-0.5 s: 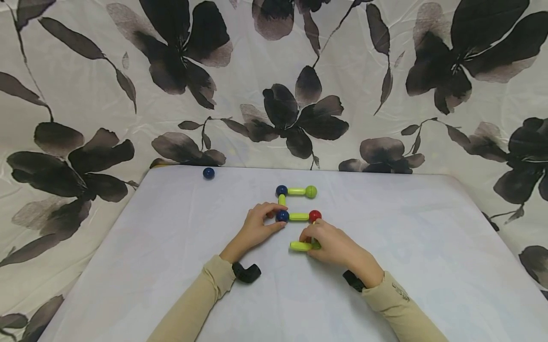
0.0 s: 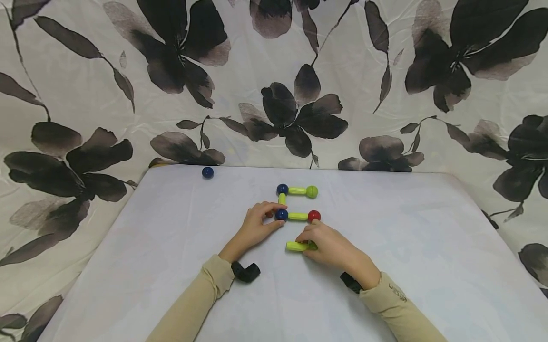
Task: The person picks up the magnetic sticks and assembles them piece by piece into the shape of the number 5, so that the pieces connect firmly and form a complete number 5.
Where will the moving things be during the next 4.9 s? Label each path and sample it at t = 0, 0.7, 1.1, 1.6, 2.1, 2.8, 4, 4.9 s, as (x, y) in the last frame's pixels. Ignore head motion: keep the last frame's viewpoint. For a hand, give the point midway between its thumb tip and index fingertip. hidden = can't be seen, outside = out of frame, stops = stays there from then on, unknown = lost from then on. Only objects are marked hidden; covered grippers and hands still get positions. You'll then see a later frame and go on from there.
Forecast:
dark blue magnetic ball: (207, 172) (207, 172) (207, 172) (207, 172) (207, 172) (208, 174) (250, 192) (277, 243)
left hand: (277, 214) (278, 215) (277, 214) (257, 200) (207, 168) (206, 173) (245, 193) (272, 241)

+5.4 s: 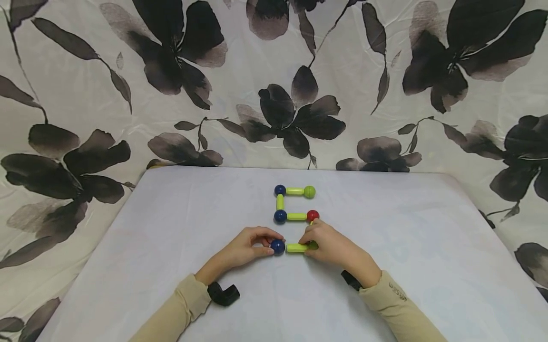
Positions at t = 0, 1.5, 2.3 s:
left hand: (272, 244) (276, 245) (276, 210)
right hand: (295, 248) (295, 249) (304, 211)

